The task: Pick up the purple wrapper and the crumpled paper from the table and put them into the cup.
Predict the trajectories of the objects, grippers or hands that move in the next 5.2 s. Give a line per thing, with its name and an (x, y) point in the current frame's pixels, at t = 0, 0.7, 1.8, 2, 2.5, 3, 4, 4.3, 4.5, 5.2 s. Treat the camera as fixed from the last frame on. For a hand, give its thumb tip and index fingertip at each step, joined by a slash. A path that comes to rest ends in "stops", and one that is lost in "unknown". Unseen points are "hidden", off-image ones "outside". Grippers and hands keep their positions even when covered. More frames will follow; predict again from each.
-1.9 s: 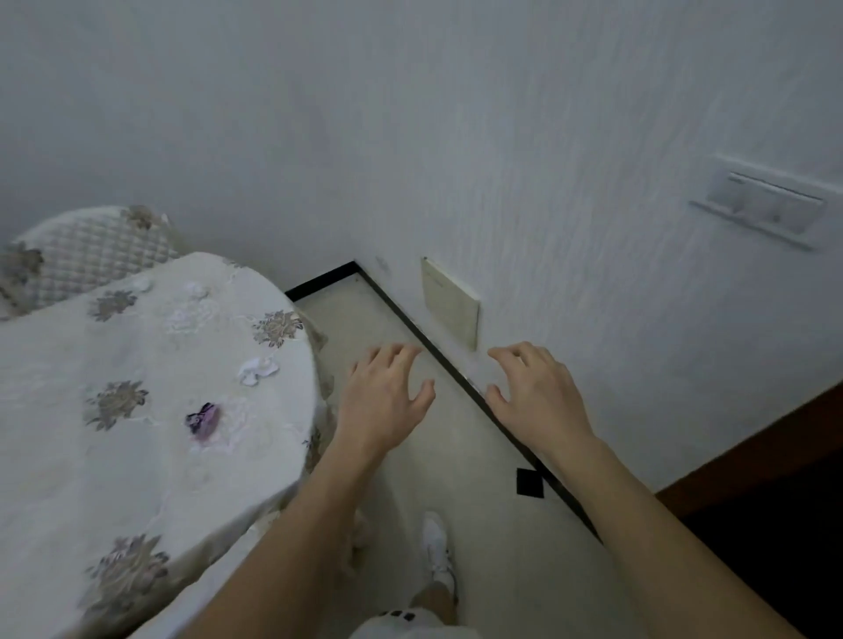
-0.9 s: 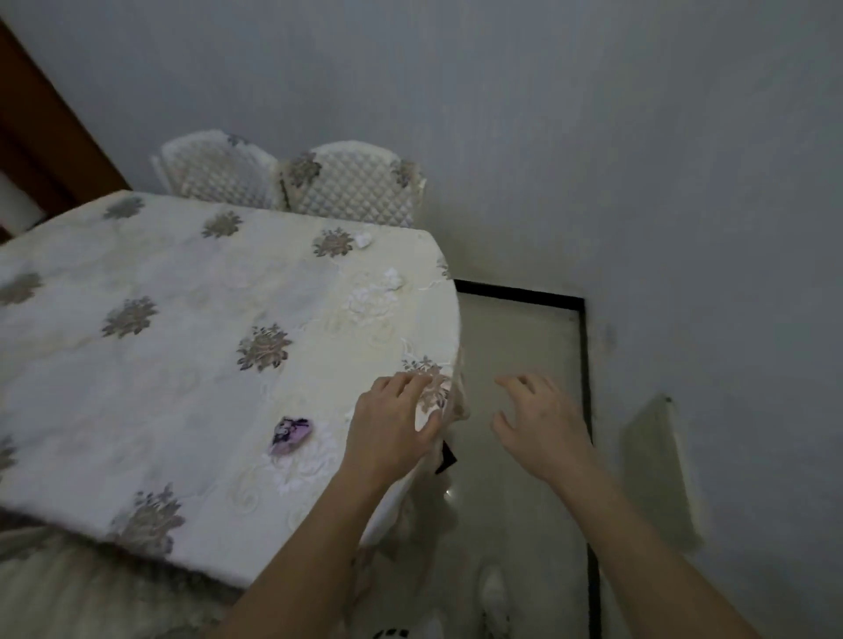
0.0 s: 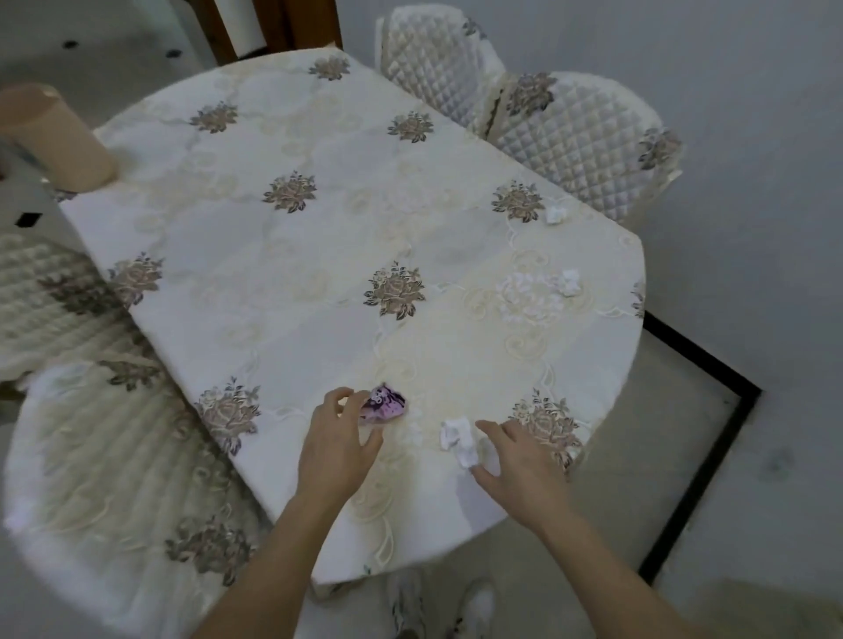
purple wrapper: (383, 403) (392, 411) (350, 418) (273, 503) outside outside outside outside outside outside
larger crumpled white paper: (460, 440) (457, 437) (471, 395) (404, 443) outside outside outside outside outside outside
left hand: (378, 436)/(366, 401) (388, 411)/(384, 408) (349, 431)/(345, 441) (269, 526)/(268, 540) outside outside outside outside outside outside
right hand: (472, 468)/(476, 426) (458, 446)/(462, 446) (463, 407)/(476, 397) (396, 456)/(409, 443) outside outside outside outside outside outside

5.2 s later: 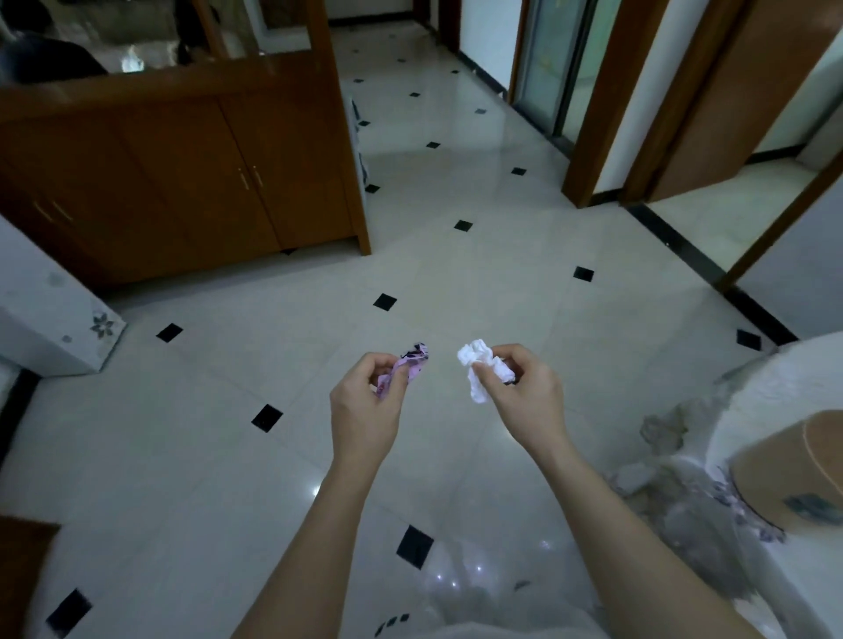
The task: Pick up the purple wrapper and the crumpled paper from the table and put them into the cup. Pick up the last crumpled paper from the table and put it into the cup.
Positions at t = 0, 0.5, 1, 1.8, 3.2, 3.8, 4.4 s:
purple wrapper: (407, 362) (488, 243) (598, 181) outside hidden hidden hidden
larger crumpled white paper: (482, 365) (536, 296) (624, 249) outside (820, 495) stops
left hand: (403, 364)/(402, 372) (483, 245)/(483, 248) (593, 183)/(592, 185) outside outside outside outside
right hand: (483, 360)/(484, 363) (541, 263)/(542, 266) (640, 197)/(639, 201) outside outside (839, 510)/outside outside

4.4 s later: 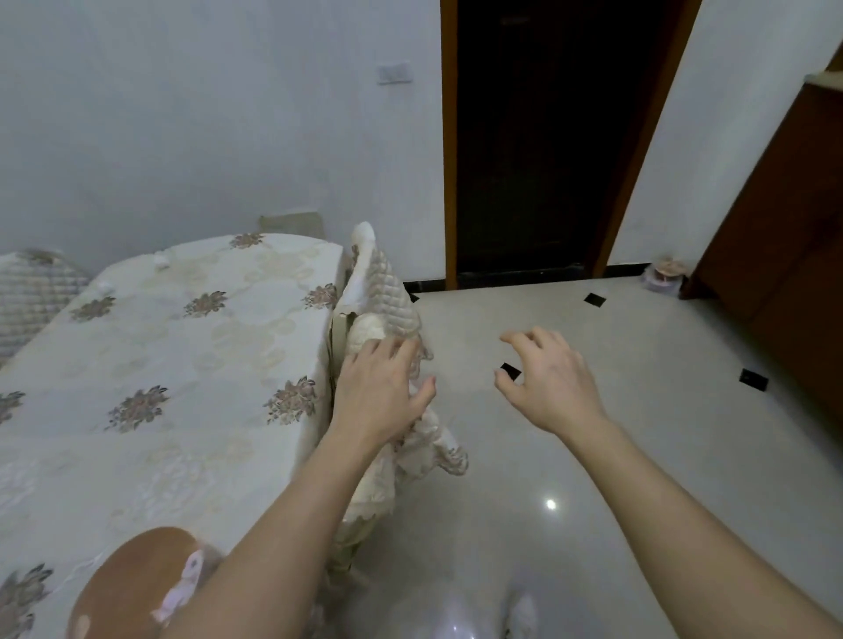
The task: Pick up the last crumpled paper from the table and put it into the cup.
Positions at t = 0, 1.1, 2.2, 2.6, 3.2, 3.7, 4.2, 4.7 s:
left hand: (430, 376)/(414, 350) (450, 199)/(437, 192) (386, 131)/(374, 130) (346, 139)/(332, 138) (259, 146)/(246, 151) (202, 162)/(187, 167) (137, 165)/(123, 175) (97, 207)/(86, 218)
right hand: (498, 368)/(506, 336) (483, 194)/(483, 183) (403, 129)/(398, 125) (364, 136)/(358, 134) (275, 139)/(267, 138) (213, 156)/(204, 158) (133, 165)/(121, 168) (83, 198)/(71, 203)

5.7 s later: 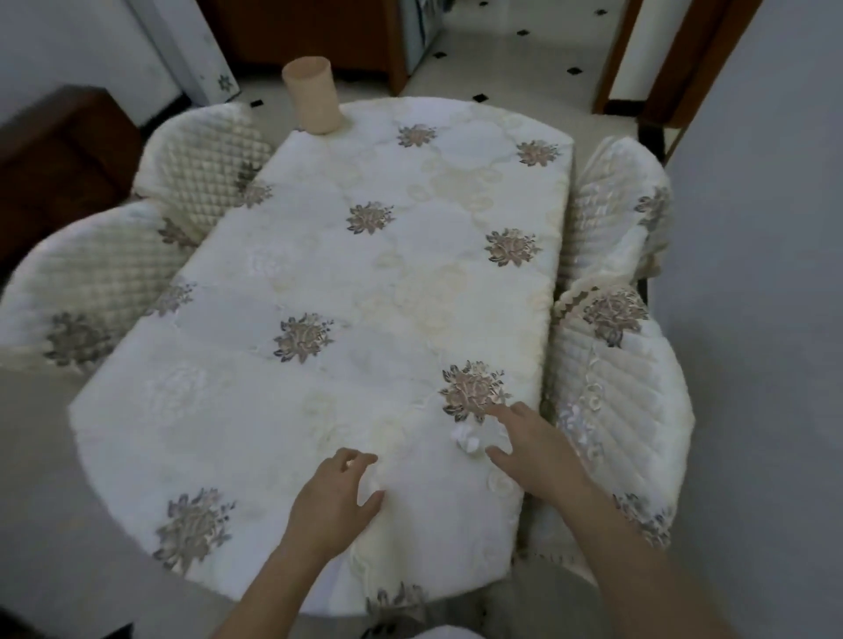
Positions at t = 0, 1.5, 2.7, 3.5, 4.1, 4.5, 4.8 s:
small crumpled white paper: hidden (341, 383) outside outside outside outside outside
small crumpled white paper: (466, 436) (444, 348) outside outside outside outside outside
left hand: (385, 488)/(376, 454) (360, 388)/(352, 385) outside outside outside outside outside
right hand: (487, 446)/(482, 405) (429, 355)/(453, 358) outside outside outside outside outside

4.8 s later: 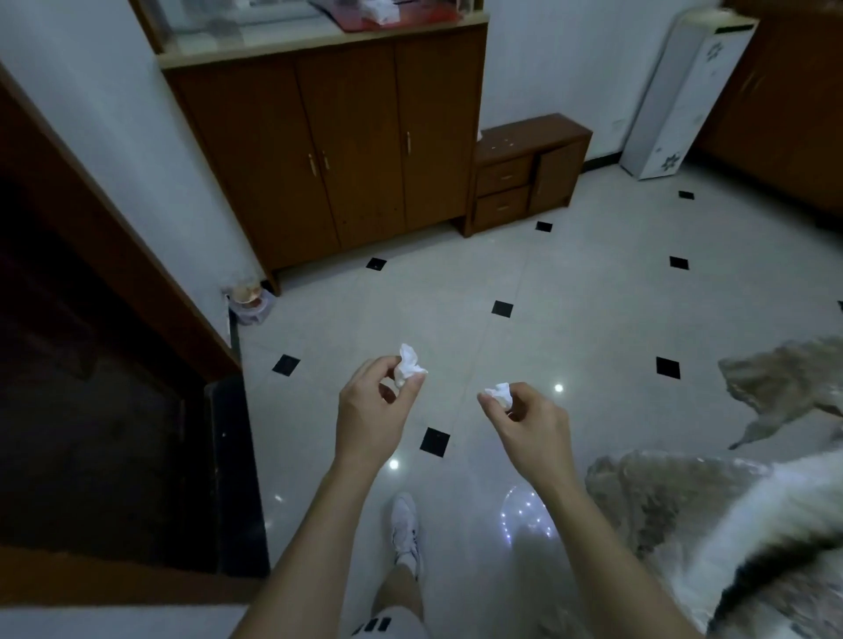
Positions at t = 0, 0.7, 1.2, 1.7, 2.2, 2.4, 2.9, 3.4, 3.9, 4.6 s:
small crumpled white paper: (407, 365) (497, 195) (623, 164) (736, 145) (831, 127) outside outside outside outside outside
small crumpled white paper: (499, 395) (559, 238) (673, 204) (790, 178) outside outside outside outside outside outside
left hand: (418, 375)/(409, 380) (502, 203)/(496, 203) (627, 170)/(624, 170) (738, 151)/(734, 151) (834, 133)/(831, 132) outside outside outside outside outside
right hand: (486, 396)/(506, 420) (550, 236)/(559, 257) (665, 205)/(667, 218) (782, 177)/(779, 188) outside outside outside outside outside outside

